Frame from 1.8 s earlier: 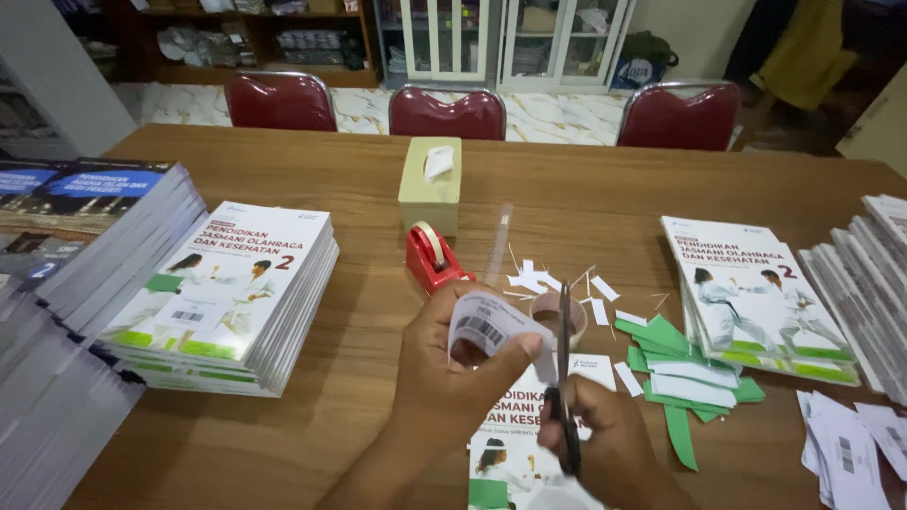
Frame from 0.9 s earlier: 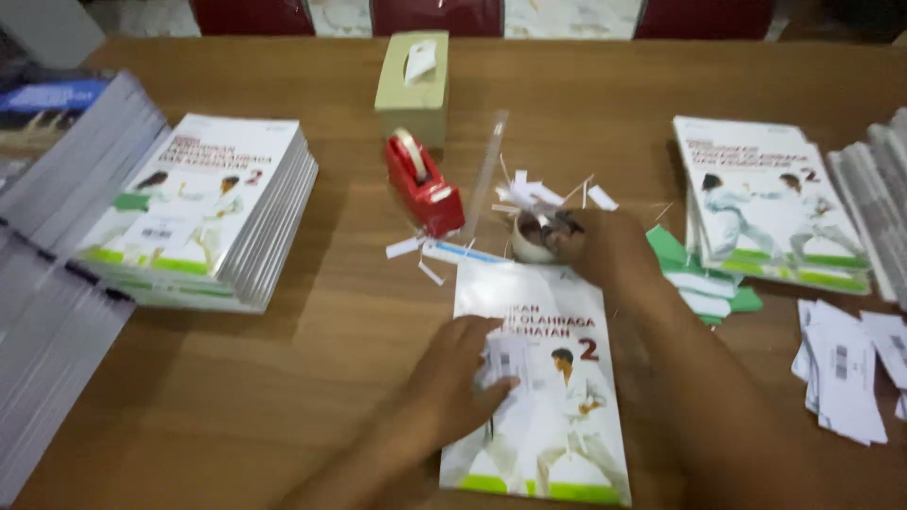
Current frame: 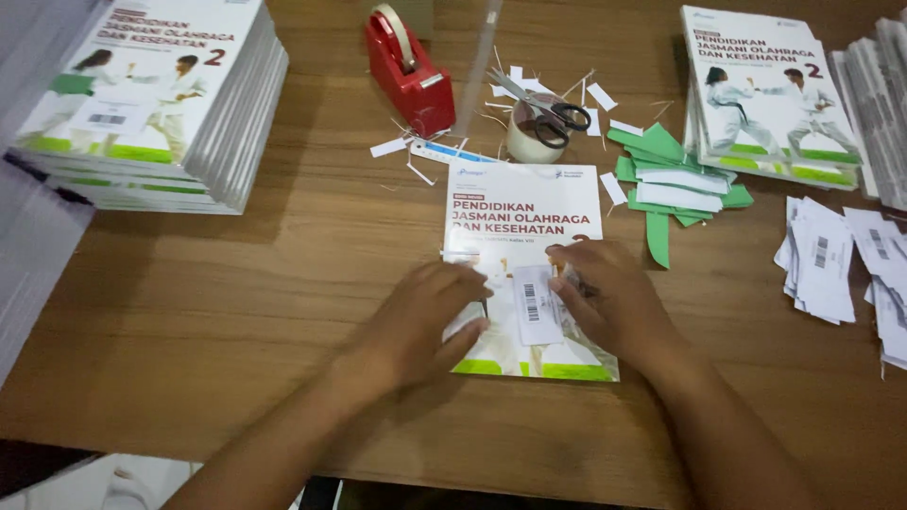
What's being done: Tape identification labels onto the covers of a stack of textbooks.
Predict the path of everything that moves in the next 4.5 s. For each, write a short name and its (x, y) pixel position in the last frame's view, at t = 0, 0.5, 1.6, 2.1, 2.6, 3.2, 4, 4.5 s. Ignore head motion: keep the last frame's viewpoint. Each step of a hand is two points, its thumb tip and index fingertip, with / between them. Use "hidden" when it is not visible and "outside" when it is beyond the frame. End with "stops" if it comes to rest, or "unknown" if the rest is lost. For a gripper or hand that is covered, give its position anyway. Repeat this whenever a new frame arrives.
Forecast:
white barcode label: (537, 303) (588, 274) (588, 307) (548, 315) (541, 329) (534, 325) stops
left hand: (478, 325)/(489, 294) (521, 337)/(520, 285) (479, 301)/(474, 249) (515, 351)/(514, 281) (509, 365)/(505, 283) (517, 353)/(511, 308) (505, 347)/(504, 304) (507, 344)/(504, 299)
right hand: (559, 286)/(550, 263) (580, 303)/(599, 261) (595, 310)/(582, 261) (567, 362)/(571, 290) (550, 356)/(546, 307) (567, 347)/(559, 310) (558, 355)/(557, 313) (557, 359)/(556, 312)

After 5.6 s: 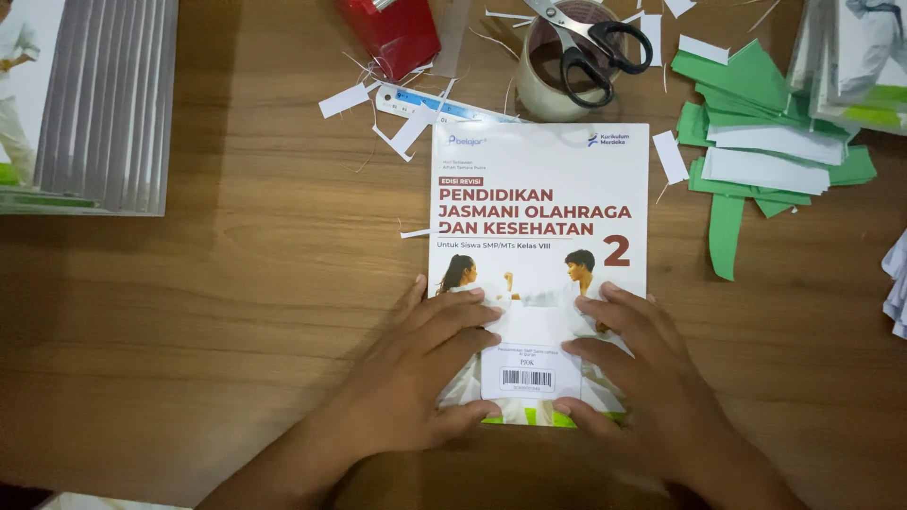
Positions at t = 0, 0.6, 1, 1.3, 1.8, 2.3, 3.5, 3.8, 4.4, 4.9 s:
black-handled scissors: (577, 37) (577, 37) (573, 19) (583, 17) (612, 48) (598, 36) stops
white barcode label: (529, 373) (529, 393) stops
roll of wide clear tape: (565, 65) (565, 65) (565, 65) (573, 70) (521, 56) (519, 389) (690, 327) (711, 307) (606, 371) (568, 424)
left hand: (497, 412)/(497, 343) (503, 395)/(487, 298) (527, 206)/(522, 140) (574, 130)/(568, 60) (519, 132)/(488, 90) (486, 425)/(473, 381) (476, 293)/(489, 218) (464, 220)/(478, 167) (558, 440)/(547, 331) (509, 399)/(511, 390)
right hand: (561, 413)/(569, 352) (616, 278)/(631, 226) (578, 114)/(599, 56) (599, 94)/(616, 53) (613, 112)/(625, 101) (597, 189)/(614, 131) (711, 390)/(751, 318) (720, 358)/(771, 307) (568, 446)/(634, 389) (529, 491)/(566, 443)

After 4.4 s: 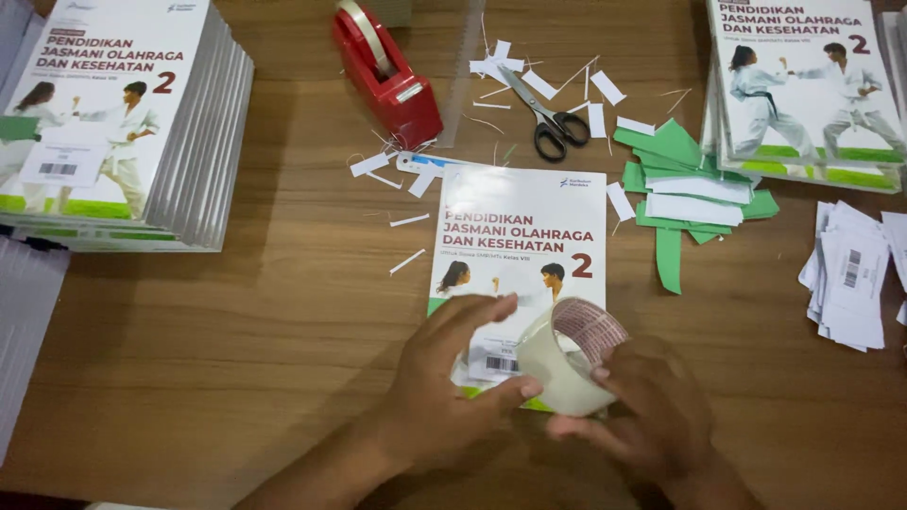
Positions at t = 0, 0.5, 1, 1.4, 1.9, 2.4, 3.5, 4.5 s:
roll of wide clear tape: (572, 356) (537, 381) (550, 394) (565, 364) (592, 367) (619, 438) (615, 418) (609, 358)
left hand: (529, 387)/(516, 307) (491, 361)/(493, 355) (496, 388)/(488, 384) (495, 399)/(486, 399) (513, 455)/(508, 448) (484, 450)/(481, 456) (463, 394)/(464, 386) (469, 347)/(470, 341)
right hand: (551, 432)/(599, 374) (517, 465)/(548, 424) (533, 452)/(555, 432) (560, 429)/(571, 415) (576, 422)/(590, 414) (565, 491)/(594, 411) (603, 482)/(594, 403) (613, 430)/(604, 344)

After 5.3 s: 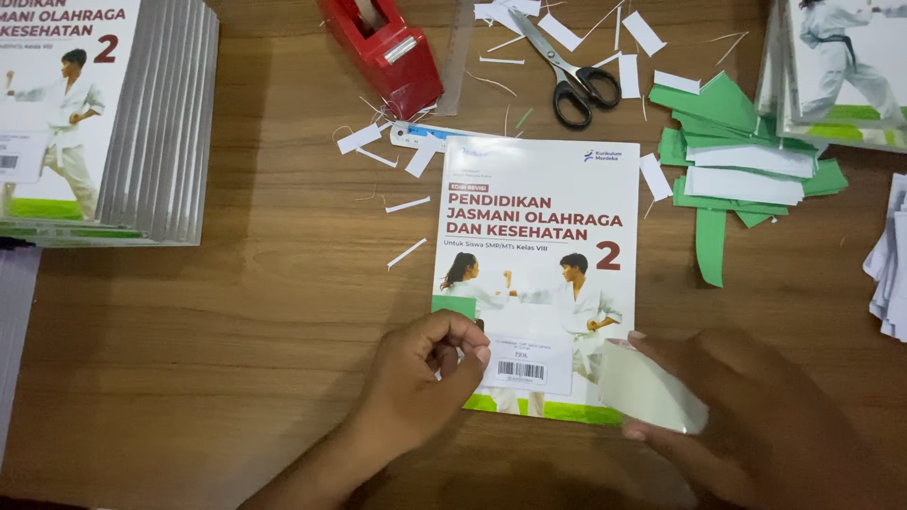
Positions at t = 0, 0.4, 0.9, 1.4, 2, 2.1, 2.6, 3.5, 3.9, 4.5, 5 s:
roll of wide clear tape: (651, 385) (650, 386) (636, 382) (621, 378) (610, 377) (610, 379) (608, 378) (616, 377) (633, 377) stops
left hand: (482, 359)/(486, 357) (483, 361)/(469, 300) (481, 358)/(461, 292) (482, 357)/(463, 295) (479, 356)/(464, 301) (480, 357)/(465, 309) (483, 362)/(492, 342) (485, 410)/(499, 343) (571, 438)/(501, 340) (582, 480)/(522, 340) (586, 498)/(536, 335)
right hand: (639, 443)/(632, 343) (648, 442)/(651, 354) (619, 420)/(620, 350) (608, 416)/(606, 343) (594, 410)/(598, 356) (592, 409)/(597, 356) (592, 408)/(597, 349) (596, 412)/(590, 338) (640, 426)/(607, 330) (650, 415)/(641, 327) (646, 421)/(637, 329)

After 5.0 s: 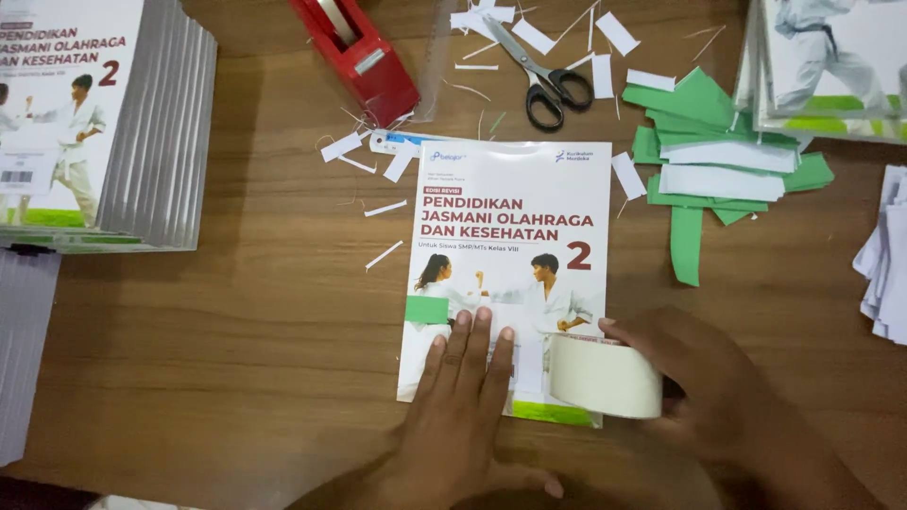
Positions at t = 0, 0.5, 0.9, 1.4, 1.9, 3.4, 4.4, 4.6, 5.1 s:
black-handled scissors: (539, 74) (539, 74) (539, 74) (539, 74) (525, 73) (591, 465) (568, 442) stops
roll of wide clear tape: (605, 375) (599, 373) (603, 367) (602, 354) (595, 352) (621, 353) stops
left hand: (559, 494)/(506, 332) (563, 503)/(516, 335) (571, 484)/(523, 325) (539, 367)/(560, 297) (536, 362)/(550, 323) (564, 347)/(572, 328) stops
right hand: (619, 417)/(606, 325) (617, 411)/(599, 320) (642, 411)/(611, 324) (613, 212)/(619, 174) (545, 95)/(567, 103) outside (558, 471)/(553, 482) (554, 472)/(558, 490) (559, 479)/(572, 496)

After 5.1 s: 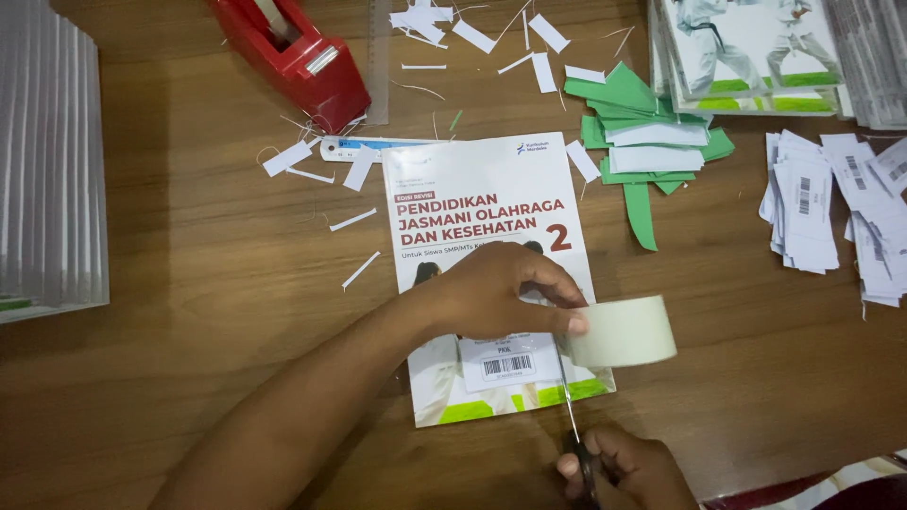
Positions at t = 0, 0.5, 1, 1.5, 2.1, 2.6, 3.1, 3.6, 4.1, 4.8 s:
black-handled scissors: (574, 429) (581, 426) (679, 415) (686, 199) (651, 201) (605, 223) (625, 223) (555, 201) (520, 216) (514, 187)
roll of wide clear tape: (621, 331) (581, 198) (544, 203) (505, 205) (505, 205) (505, 205) (505, 205) (472, 251) (504, 353) (492, 340)
white textbook with karate cover: (493, 272) (493, 272) (493, 272) (493, 272) (493, 272) (493, 272) (493, 272) (493, 272) (496, 274) (478, 249)
left hand: (577, 334)/(572, 315) (550, 250)/(549, 245) (529, 248)/(550, 227) (563, 397)/(509, 291) (641, 459)/(549, 305) (556, 474)/(501, 335) (487, 348)/(435, 247) (488, 304)/(392, 180) (493, 422)/(388, 308) (493, 406)/(426, 307)
right hand: (566, 467)/(580, 480) (574, 463)/(573, 471) (657, 449)/(654, 390) (627, 239)/(619, 206) (595, 241)/(590, 196) (560, 254)/(578, 202) (583, 258)/(615, 178) (563, 250)/(583, 214) (505, 305)/(505, 251) (565, 391)/(572, 259)

